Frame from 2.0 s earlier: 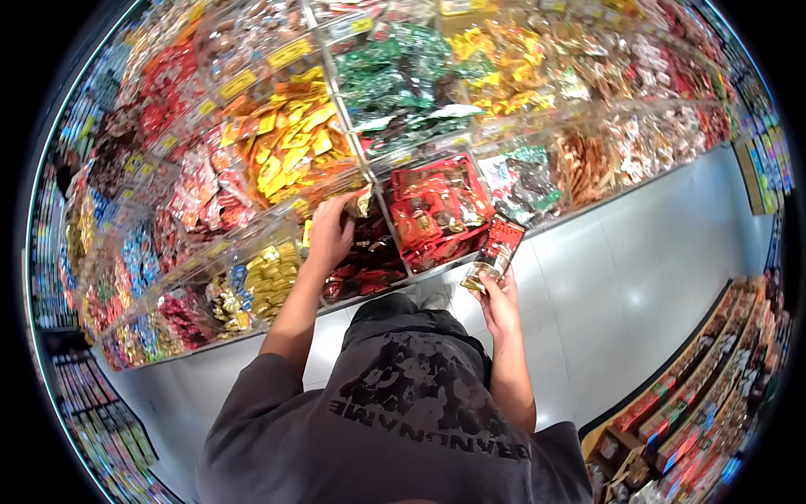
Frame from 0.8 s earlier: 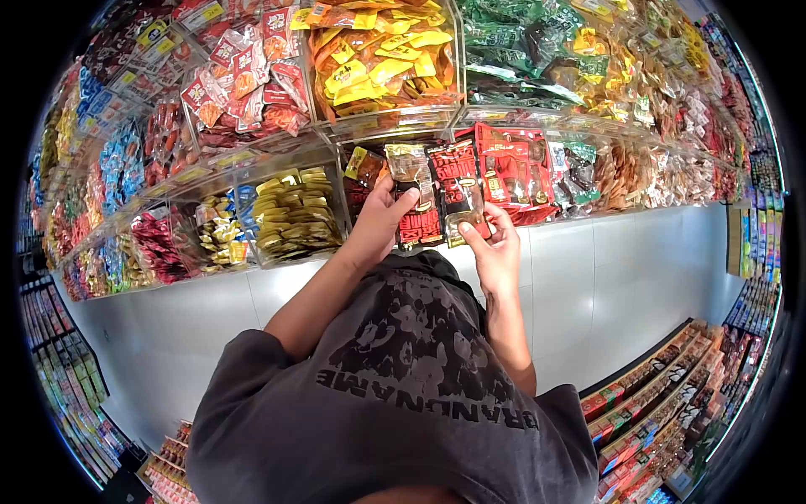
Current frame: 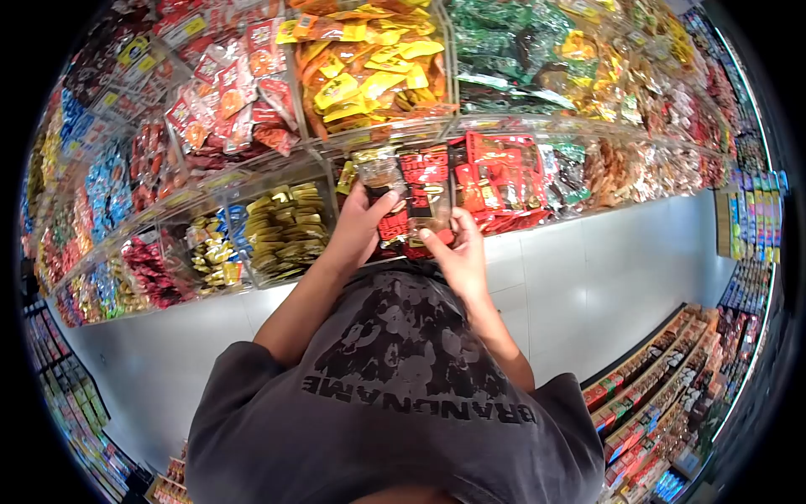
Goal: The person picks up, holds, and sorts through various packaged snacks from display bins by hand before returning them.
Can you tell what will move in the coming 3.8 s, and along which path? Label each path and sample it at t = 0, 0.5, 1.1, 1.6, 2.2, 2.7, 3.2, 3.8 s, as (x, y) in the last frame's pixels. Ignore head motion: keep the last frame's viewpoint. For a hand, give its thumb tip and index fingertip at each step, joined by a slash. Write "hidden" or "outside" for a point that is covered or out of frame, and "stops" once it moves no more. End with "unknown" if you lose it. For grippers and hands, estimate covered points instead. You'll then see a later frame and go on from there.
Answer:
black and red snack packet: (428, 195) (391, 200) (387, 211) (425, 225) (459, 221) (454, 187) (464, 189) (496, 176)
black and red snack packet: (384, 195) (404, 188) (418, 189) (430, 191) (448, 179) (461, 170) hidden hidden
bright red snack packet: (508, 170) (508, 170) (505, 150) (450, 199) (478, 197) (491, 170) (496, 162) (518, 158)
left hand: (393, 191)/(393, 172) (408, 210)/(408, 194) (407, 212)/(406, 204) (443, 240)/(447, 210) (474, 228)/(472, 209) (462, 180)/(460, 179) (472, 182)/(475, 184) (515, 179)/(509, 170)
right hand: (422, 231)/(434, 210) (415, 237)/(425, 211) (516, 172)/(524, 151) (459, 233)/(464, 208) (481, 236)/(481, 216) (500, 188)/(506, 176) (494, 192)/(504, 184) (507, 198)/(512, 186)

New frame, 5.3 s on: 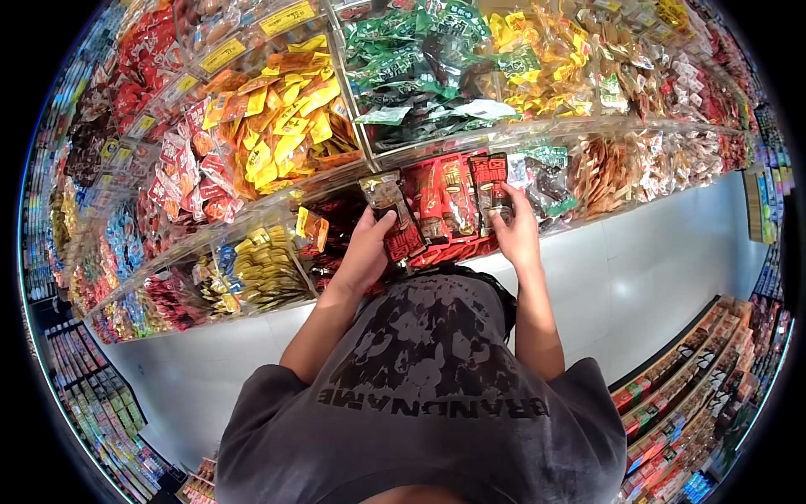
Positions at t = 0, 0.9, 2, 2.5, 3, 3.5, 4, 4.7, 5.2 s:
black and red snack packet: (491, 192) (488, 187) (458, 251) (494, 208) (476, 188) (477, 183) (479, 181) stops
black and red snack packet: (392, 215) (406, 227) (426, 286) (467, 203) (449, 193) (455, 191) stops
left hand: (391, 209)/(399, 194) (408, 220)/(415, 211) (434, 289)/(448, 262) (427, 212)/(437, 185) (444, 232)/(446, 206) (464, 245)/(470, 211) (478, 239)/(481, 206) (383, 263)/(353, 247) (370, 276)/(353, 251)
right hand: (493, 215)/(504, 184) (493, 209)/(507, 178) (483, 284)/(483, 238) (492, 233)/(506, 209) (480, 210)/(496, 184) (486, 201)/(499, 182) (495, 200)/(504, 176) (531, 215)/(534, 191) (513, 219)/(512, 201)

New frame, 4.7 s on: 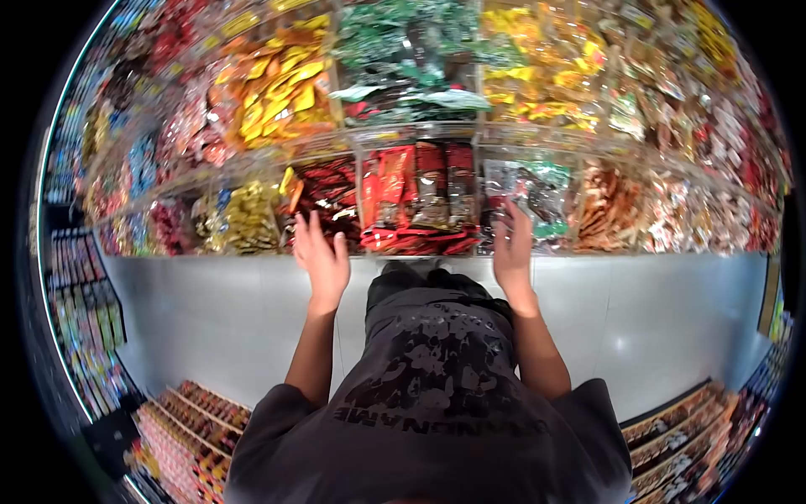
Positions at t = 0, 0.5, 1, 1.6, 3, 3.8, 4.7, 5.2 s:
bright red snack packet with gold label: hidden hidden (314, 249) (329, 236) (351, 227) (398, 232) (415, 235) (382, 263)
left hand: (338, 234)/(314, 212) (324, 244)/(315, 217) (306, 268)/(308, 254) (290, 238)/(290, 229) (306, 214)/(311, 210) (289, 246)/(293, 237) (331, 258)/(339, 249) (325, 249)/(332, 238)
right hand: (498, 224)/(508, 200) (460, 218)/(459, 197) (320, 244)/(314, 232) (337, 222)/(334, 213) (362, 190)/(360, 178) (424, 202)/(416, 182) (436, 210)/(424, 192) (402, 243)/(388, 242)

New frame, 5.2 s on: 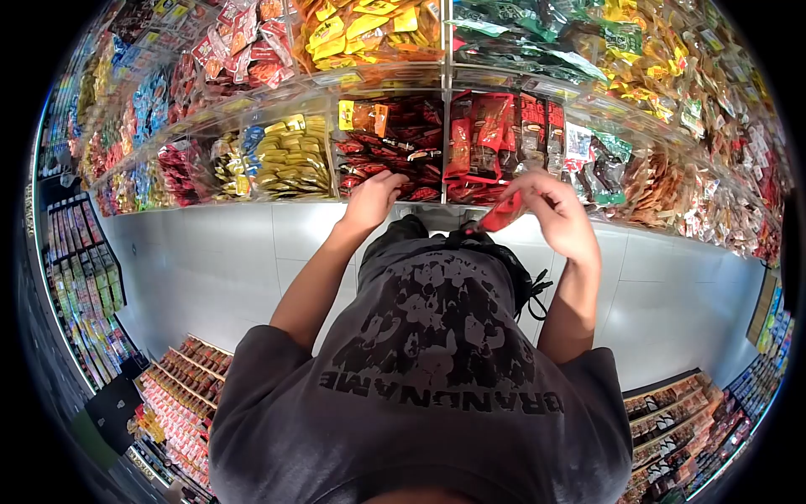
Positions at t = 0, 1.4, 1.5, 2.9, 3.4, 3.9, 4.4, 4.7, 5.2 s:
black and red snack packet: (530, 135) (530, 135) (530, 135) (530, 135) (530, 135) (530, 135) (528, 134) (535, 127) (548, 134)
bright red snack packet with gold label: (501, 213) (428, 222) (429, 223) (419, 223) (406, 203) (428, 179) (493, 121) (502, 121) (514, 128)
left hand: (395, 193)/(404, 181) (396, 186)/(395, 185) (394, 187)/(396, 184) (363, 191)/(364, 186) (389, 221)/(400, 200) (420, 194)/(431, 178) (498, 140)/(490, 130) (511, 138)/(488, 115) (520, 140)/(498, 107)
right hand: (526, 194)/(510, 191) (413, 197)/(417, 191) (413, 198)/(417, 191) (408, 187)/(413, 176) (423, 145)/(409, 145) (440, 181)/(433, 172) (531, 156)/(570, 139) (533, 151)/(571, 120) (552, 160)/(586, 122)

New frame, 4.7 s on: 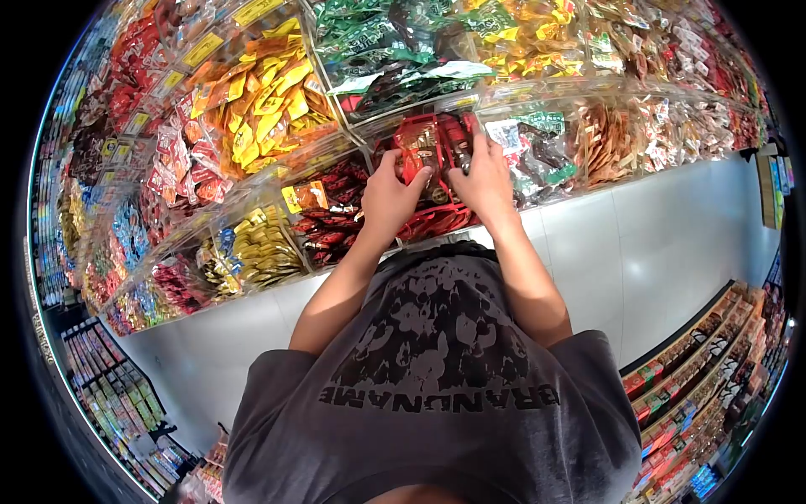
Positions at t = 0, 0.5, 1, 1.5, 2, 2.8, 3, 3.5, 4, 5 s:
black and red snack packet: (470, 139) (478, 139) (524, 167) (428, 229) (413, 243) (400, 214) (399, 211) (394, 219) (388, 237) hidden
black and red snack packet: (456, 144) (471, 144) (438, 184) (403, 229) (387, 257) (311, 229) (312, 228) (310, 226) (325, 242) (323, 252)
bright red snack packet with gold label: (421, 154) (434, 155) (446, 154) stops
left hand: (427, 169)/(402, 156) (438, 166)/(407, 145) (442, 162)/(417, 141) (412, 248)/(411, 222) (376, 274)/(367, 242) (287, 255)/(280, 238) (285, 260)/(280, 242) (293, 246)/(289, 230) (313, 256)/(308, 239) (318, 264)/(312, 249)
right hand: (454, 171)/(480, 124) (477, 170)/(495, 118) (514, 189)/(538, 142) (422, 261)/(410, 218) (375, 264)/(373, 232) (371, 236)/(366, 214) (370, 236)/(359, 216) (373, 232)/(366, 213) (376, 250)/(362, 241) (381, 237)/(384, 241)

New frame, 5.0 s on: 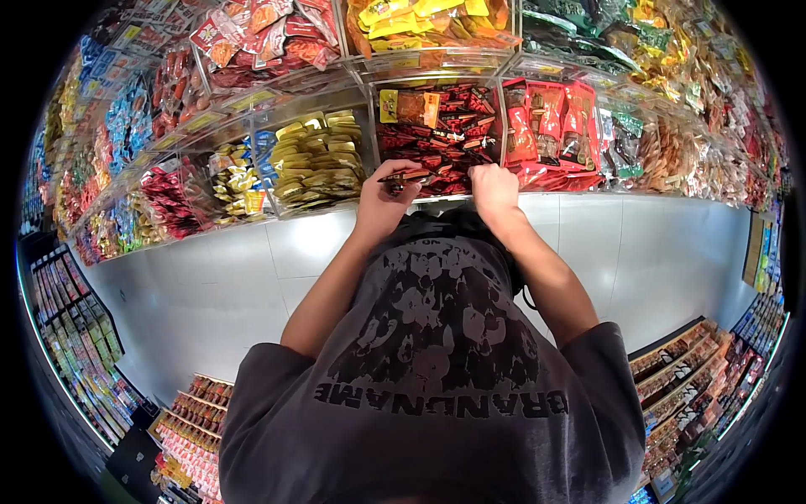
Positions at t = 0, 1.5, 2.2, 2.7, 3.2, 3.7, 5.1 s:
black and red snack packet: (403, 179) (527, 135) (501, 89) (525, 89) (523, 115) (478, 108) (399, 134)
left hand: (419, 188)/(419, 168) (456, 141)/(462, 106) (453, 149)/(461, 124) (473, 130)/(479, 111) (465, 123)/(471, 109) (385, 152)/(399, 131) (391, 165)/(393, 157)
right hand: (480, 177)/(479, 183) (535, 145)/(543, 135) (511, 94)/(517, 81) (536, 92)/(546, 75) (535, 122)/(539, 103) (491, 115)/(493, 94) (412, 139)/(407, 135)

